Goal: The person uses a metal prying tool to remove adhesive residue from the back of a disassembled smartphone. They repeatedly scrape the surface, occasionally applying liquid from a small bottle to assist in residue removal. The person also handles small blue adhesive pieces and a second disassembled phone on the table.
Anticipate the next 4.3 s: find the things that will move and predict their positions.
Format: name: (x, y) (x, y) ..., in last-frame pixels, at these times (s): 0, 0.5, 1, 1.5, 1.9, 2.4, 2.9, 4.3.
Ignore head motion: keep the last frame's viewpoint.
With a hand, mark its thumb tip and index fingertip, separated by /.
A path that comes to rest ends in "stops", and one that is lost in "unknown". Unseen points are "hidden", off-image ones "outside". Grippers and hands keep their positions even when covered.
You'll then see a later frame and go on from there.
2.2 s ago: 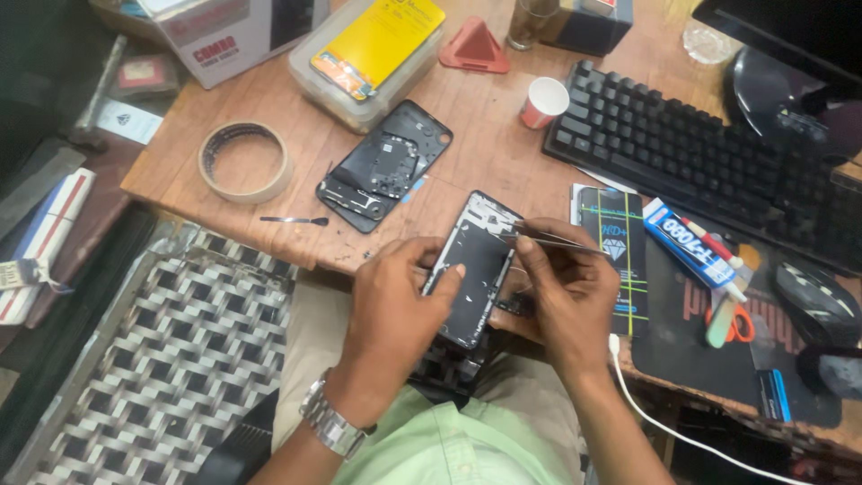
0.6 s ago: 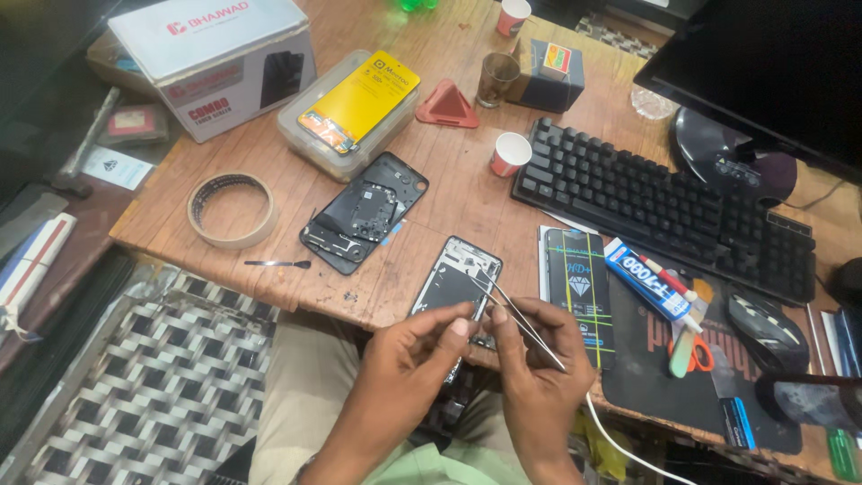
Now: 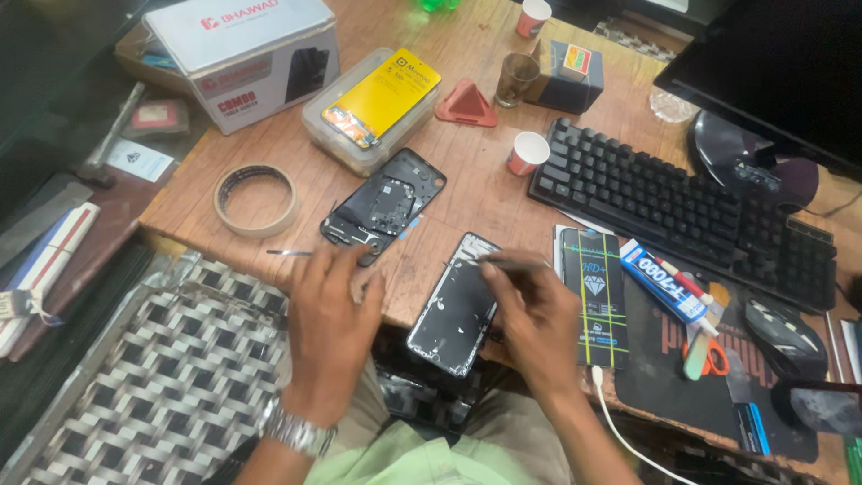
metal tweezers: (512, 261) (449, 221) (447, 218) (450, 223) (453, 220) (455, 227) (457, 229) (453, 258)
blue adhesive strip: (409, 226) (409, 226) (409, 226) (409, 226) (407, 228) (411, 228) (411, 234) (404, 277)
left hand: (378, 277)/(365, 252) (371, 250)/(360, 244) (376, 253)/(374, 235) (379, 258)/(379, 234) (388, 267)/(392, 232) (396, 262)/(396, 233) (404, 268)/(405, 242) (398, 309)/(390, 277)
right hand: (488, 273)/(489, 262) (439, 228)/(443, 221) (432, 224)/(437, 219) (436, 228)/(439, 222) (441, 225)/(446, 218) (445, 233)/(447, 225) (450, 235)/(450, 228) (446, 268)/(444, 261)

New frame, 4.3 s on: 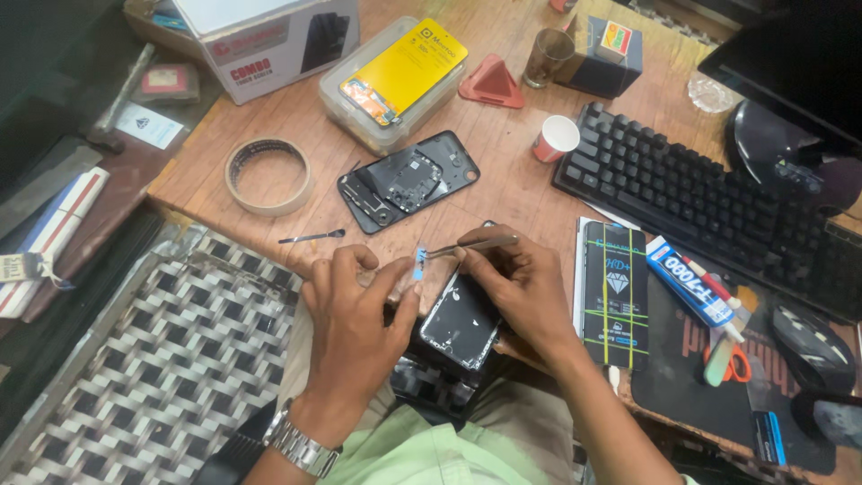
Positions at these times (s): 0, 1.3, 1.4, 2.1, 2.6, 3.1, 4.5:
disassembled smartphone frame: (467, 304) (467, 304) (467, 304) (467, 304) (483, 296) (495, 303) (489, 309)
metal tweezers: (473, 245) (621, 270) (619, 275) (620, 274) (585, 257) (591, 256) (522, 227)
blue adhesive strip: (420, 263) (410, 251) stops
left hand: (414, 296)/(406, 262) (404, 254)/(400, 239) (406, 248)/(402, 234) (425, 273)/(415, 250) (458, 331)/(432, 312) (489, 311)/(470, 310) (483, 312)/(472, 278)
right hand: (465, 256)/(463, 248) (603, 270)/(607, 262) (602, 274)/(607, 267) (600, 272)/(607, 267) (569, 256)/(576, 251) (573, 256)/(576, 250) (506, 230)/(514, 226)

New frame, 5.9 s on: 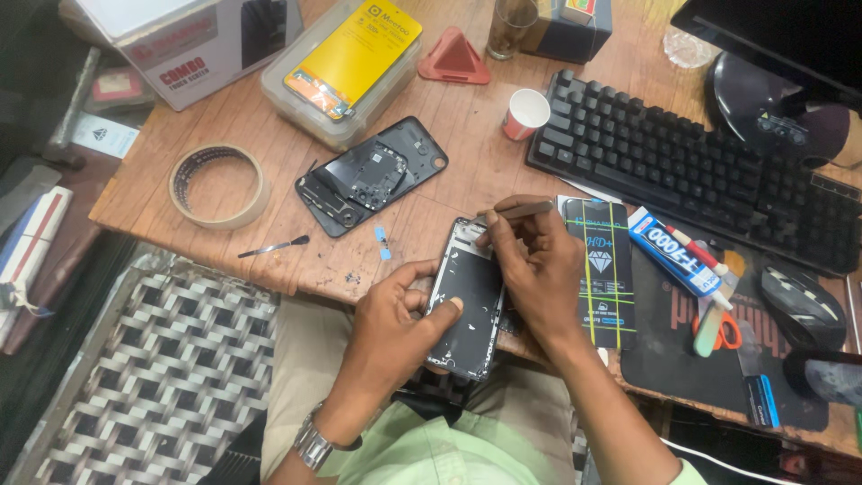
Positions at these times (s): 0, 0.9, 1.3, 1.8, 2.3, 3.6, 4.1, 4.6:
disassembled smartphone frame: (467, 298) (469, 296) (468, 298) (467, 296) (468, 292) (503, 299) (519, 314) (520, 320)
metal tweezers: (516, 212) (532, 217) (511, 212) (509, 226) (606, 252) hidden hidden hidden
small dark bottle: (827, 376) (827, 376) (827, 376) (827, 376) (827, 376) outside (681, 265) (662, 266)
left hand: (455, 305)/(448, 268) (455, 306)/(448, 268) (457, 306)/(445, 263) (454, 303)/(454, 261) (457, 303)/(447, 259) (474, 287)/(479, 284) (485, 300)/(495, 298) (491, 305)/(502, 302)
right hand: (493, 218)/(498, 211) (511, 217)/(519, 213) (486, 213)/(494, 210) (486, 235)/(492, 229) (583, 255)/(598, 246) (816, 358)/outside (687, 284)/(679, 237) (672, 285)/(650, 237)

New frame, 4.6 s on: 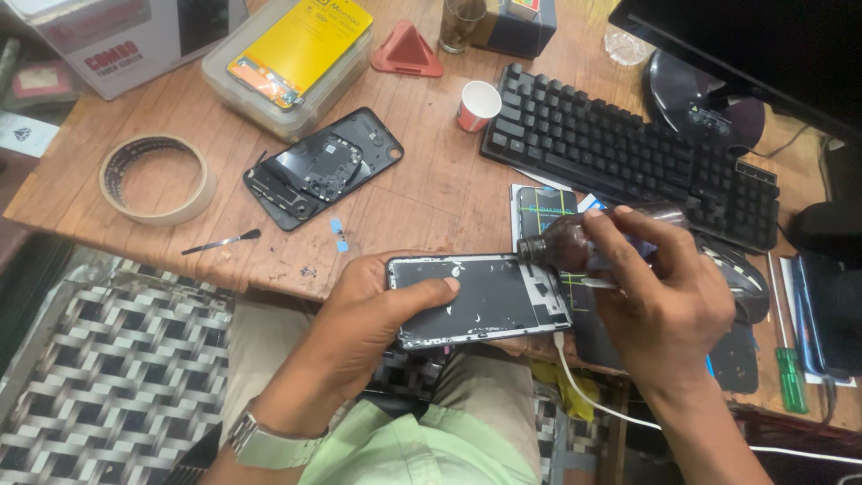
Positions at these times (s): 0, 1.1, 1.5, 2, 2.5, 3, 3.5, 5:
disassembled smartphone frame: (477, 299) (491, 302) (486, 296) (484, 293) (473, 288) (464, 284) (441, 283) (438, 281)
small dark bottle: (606, 242) (534, 238) (512, 235) (506, 235) (565, 241) (650, 253) outside (770, 335)
left hand: (448, 285)/(459, 282) (460, 303)/(473, 289) (457, 299)/(468, 284) (452, 295)/(463, 283) (445, 293)/(454, 280) (437, 287)/(445, 278) (420, 285)/(424, 276) (407, 269)/(418, 276)
right hand: (616, 262)/(594, 215) (545, 277)/(508, 212) (528, 266)/(488, 211) (525, 271)/(484, 213) (581, 275)/(551, 211) (631, 280)/(668, 222) (831, 355)/outside (531, 265)/(538, 250)

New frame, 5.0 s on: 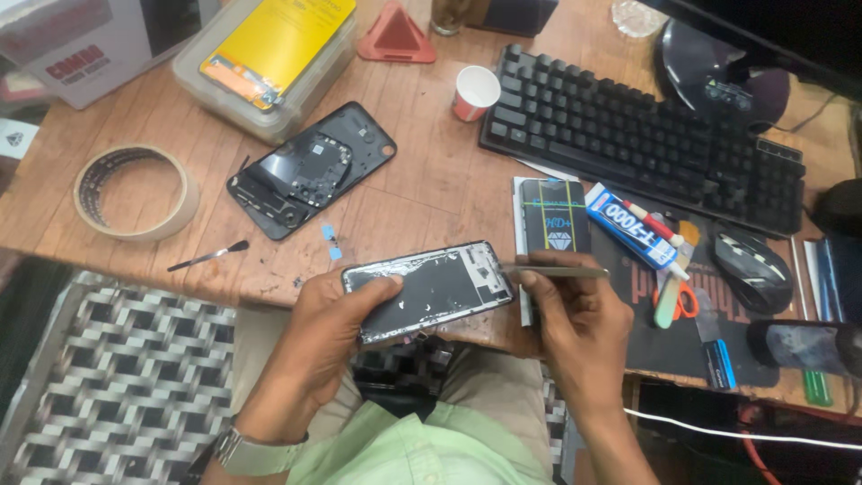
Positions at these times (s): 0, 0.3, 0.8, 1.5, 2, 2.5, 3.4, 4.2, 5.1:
disassembled smartphone frame: (427, 291) (424, 292) (423, 292) (420, 296) (419, 296) (416, 298) (409, 298) (409, 298) (407, 306)
metal tweezers: (555, 271) (539, 252) (530, 245) (493, 247) (496, 238) (498, 232) (438, 240) (466, 235) (393, 265)
right hand: (527, 273)/(535, 256) (516, 252)/(526, 245) (503, 245)/(516, 237) (474, 253)/(483, 245) (474, 249)/(481, 241) (481, 244)/(481, 234) (421, 255)/(423, 246) (429, 249)/(434, 241) (363, 281)/(365, 272)

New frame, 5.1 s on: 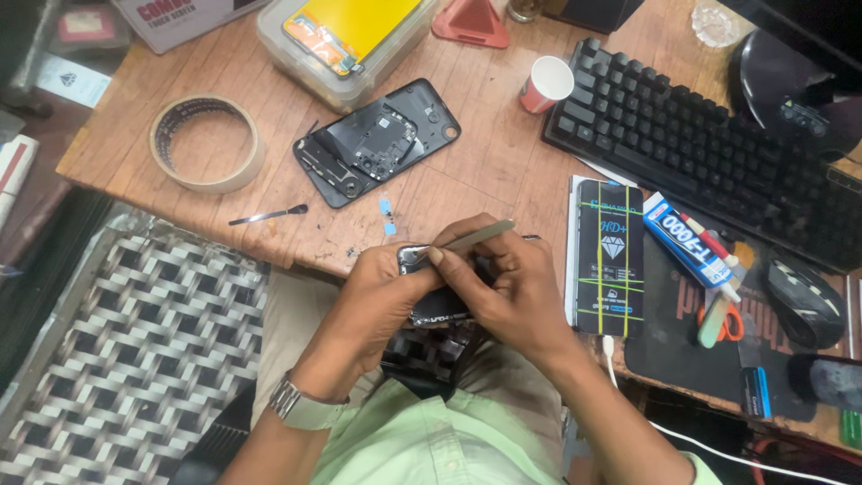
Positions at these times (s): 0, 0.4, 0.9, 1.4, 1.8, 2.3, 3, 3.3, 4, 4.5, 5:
disassembled smartphone frame: (469, 283) (472, 278) (476, 278) (476, 278) (474, 277) (474, 277) (474, 276) (478, 273) (502, 264) (484, 260) (481, 267)
metal tweezers: (467, 240) (471, 239) (469, 246) (469, 250) (554, 249) (578, 248) (590, 251) (626, 263) (562, 230) (437, 179) (433, 175)
left hand: (446, 264)/(457, 266) (444, 255)/(458, 261) (443, 257)/(457, 264) (443, 256)/(459, 263) (448, 265)/(458, 267) (450, 264)/(459, 265) (448, 262)/(455, 262) (447, 263)/(458, 264) (494, 269)/(483, 243) (490, 280)/(438, 205) (469, 294)/(438, 236)
right hand: (436, 252)/(437, 243) (447, 245)/(450, 237) (437, 250)/(442, 244) (439, 250)/(444, 245) (522, 244)/(529, 241) (546, 243)/(551, 241) (565, 242)/(576, 239) (588, 249)/(600, 242) (518, 233)/(526, 216) (422, 198)/(417, 184) (423, 193)/(420, 182)

